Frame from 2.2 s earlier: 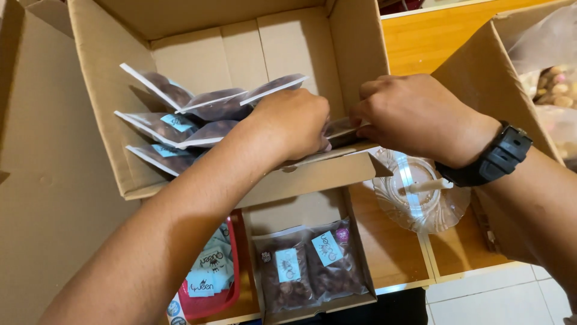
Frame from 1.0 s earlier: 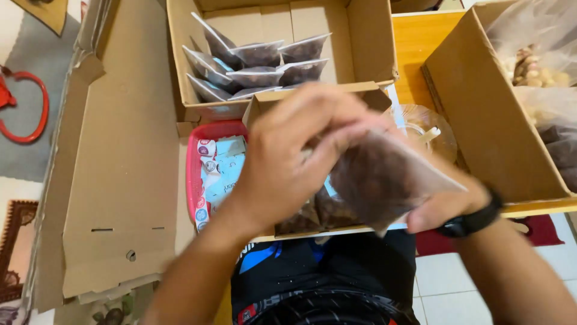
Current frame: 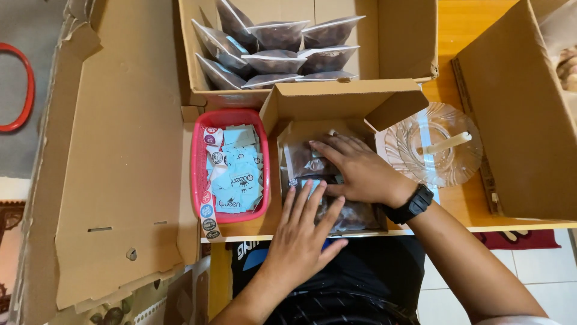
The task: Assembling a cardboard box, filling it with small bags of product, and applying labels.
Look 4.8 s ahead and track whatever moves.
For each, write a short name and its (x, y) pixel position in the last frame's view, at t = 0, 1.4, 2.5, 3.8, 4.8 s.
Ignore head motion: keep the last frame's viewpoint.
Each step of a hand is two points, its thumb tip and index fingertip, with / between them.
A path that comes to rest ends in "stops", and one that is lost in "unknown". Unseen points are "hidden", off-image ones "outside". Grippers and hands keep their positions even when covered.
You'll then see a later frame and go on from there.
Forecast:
clear bag of brown snacks: (317, 161) (328, 153) (329, 155) (335, 155) (328, 156)
left hand: (345, 239)/(341, 197) (314, 155)/(311, 130) (340, 163)/(326, 145) (334, 159)/(335, 145) (323, 173)/(326, 161)
right hand: (323, 188)/(311, 143) (349, 167)/(351, 131) (349, 171)/(351, 130) (358, 155)/(351, 123) (356, 160)/(348, 138)

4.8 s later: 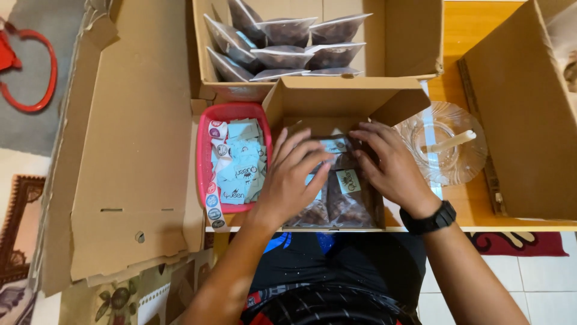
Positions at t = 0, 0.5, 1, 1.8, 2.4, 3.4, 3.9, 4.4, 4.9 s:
round black sticker: (215, 214) (215, 214) (215, 214) (270, 225) (324, 235) (371, 169) (380, 149) (321, 136) (313, 138)
left hand: (325, 165)/(329, 153) (220, 245)/(209, 232) (221, 239)/(222, 231) (211, 243)/(207, 231) (310, 235)/(314, 242) (346, 183)/(345, 173) (365, 194)/(350, 152) (367, 208)/(352, 163) (370, 208)/(353, 171)
right hand: (359, 154)/(351, 132) (284, 237)/(279, 227) (216, 239)/(221, 238) (230, 223)/(226, 219) (334, 233)/(346, 234) (378, 175)/(377, 173) (390, 154)/(386, 149) (330, 137)/(329, 138) (317, 136)/(318, 138)

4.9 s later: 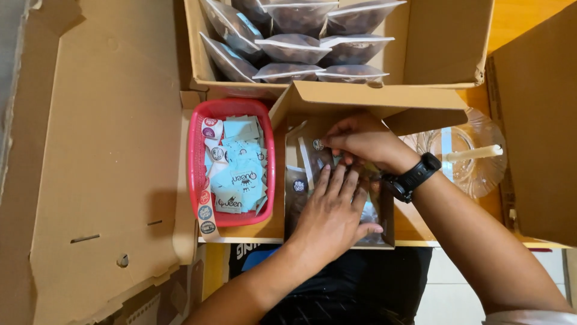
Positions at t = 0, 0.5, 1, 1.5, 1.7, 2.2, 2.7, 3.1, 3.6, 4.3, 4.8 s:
clear bag of brown snacks: (332, 159) (330, 159) (329, 159) (328, 160) (326, 161) (334, 154) (337, 155) (342, 154) (347, 155) (343, 158) (341, 156)
left hand: (381, 230)/(363, 186) (382, 228)/(362, 185) (380, 229)/(363, 184) (380, 231)/(362, 182) (380, 231)/(362, 181) (344, 181)/(332, 156) (339, 170)/(323, 140) (345, 169)/(334, 139) (341, 183)/(339, 145) (328, 154)/(325, 129) (322, 158)/(321, 122)
right hand: (324, 144)/(325, 144) (324, 145)/(324, 144) (324, 147)/(326, 148) (320, 150)/(327, 151) (320, 150)/(328, 150) (345, 161)/(346, 143) (344, 180)/(343, 156) (344, 182)/(345, 150) (376, 165)/(378, 134) (401, 154)/(396, 130) (395, 157)/(382, 132)

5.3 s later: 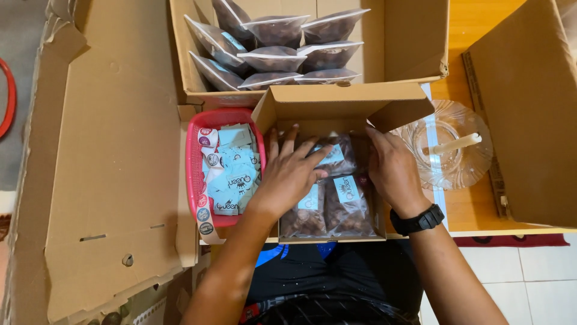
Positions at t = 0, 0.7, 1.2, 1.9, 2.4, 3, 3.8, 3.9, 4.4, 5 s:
left hand: (325, 175)/(330, 148) (322, 184)/(333, 157) (327, 182)/(331, 147) (283, 167)/(247, 134) (281, 158)/(262, 130) (289, 168)/(277, 121) (284, 178)/(278, 134) (283, 178)/(278, 131) (280, 176)/(277, 126) (282, 177)/(276, 124)
right hand: (373, 150)/(366, 130) (370, 142)/(364, 138) (368, 147)/(358, 132) (396, 138)/(400, 131) (402, 132)/(403, 134) (396, 140)/(392, 133) (393, 160)/(390, 136) (393, 161)/(391, 135) (391, 163)/(389, 133) (386, 168)/(387, 137)

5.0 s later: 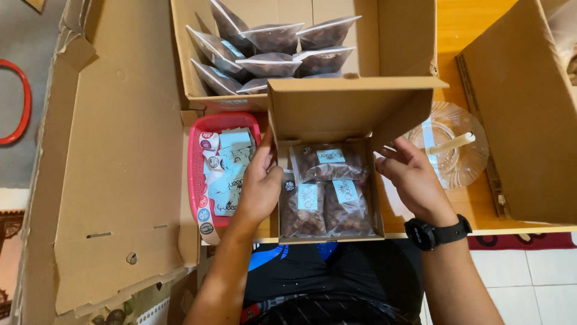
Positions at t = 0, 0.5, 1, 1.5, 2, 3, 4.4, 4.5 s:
small cardboard mailer box: (329, 175) (329, 177) (334, 182) (335, 193) (335, 195) (329, 191) (328, 183) (328, 184)
left hand: (278, 173)/(272, 122) (273, 172)/(273, 131) (266, 153)/(273, 143) (288, 185)/(285, 151) (298, 256)/(276, 213) (293, 245)/(292, 222) (311, 199)/(292, 165) (315, 191)/(294, 158)
right hand: (381, 164)/(382, 134) (383, 163)/(382, 136) (393, 152)/(384, 134) (385, 161)/(383, 139) (383, 258)/(396, 209) (378, 241)/(382, 215) (364, 196)/(383, 156) (363, 189)/(382, 150)

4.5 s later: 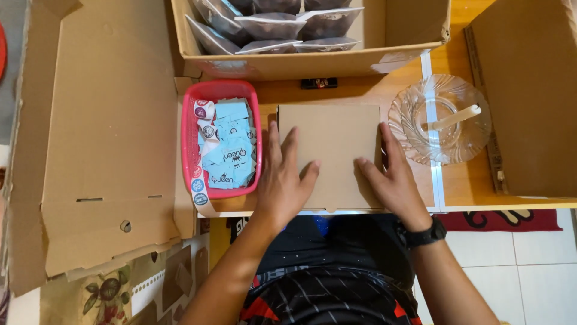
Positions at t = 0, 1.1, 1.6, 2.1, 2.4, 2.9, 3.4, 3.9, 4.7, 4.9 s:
round dark blue sticker: (200, 199) (200, 199) (200, 199) (209, 201) (210, 203) (272, 217) (348, 230) (354, 218) (361, 211) (353, 211)
left hand: (316, 163)/(295, 129) (306, 200)/(309, 186) (209, 223)/(189, 205) (209, 218)/(212, 211) (203, 218)/(207, 211) (236, 230)/(251, 230) (339, 230)/(337, 238) (349, 220)/(344, 218) (344, 219)/(345, 202) (344, 213)/(342, 206)
right hand: (364, 163)/(386, 123) (371, 147)/(366, 124) (236, 213)/(226, 207) (200, 212)/(200, 207) (203, 207)/(203, 205) (269, 220)/(272, 218) (360, 233)/(366, 240) (367, 222)/(367, 211) (372, 213)/(371, 210) (363, 212)/(362, 212)

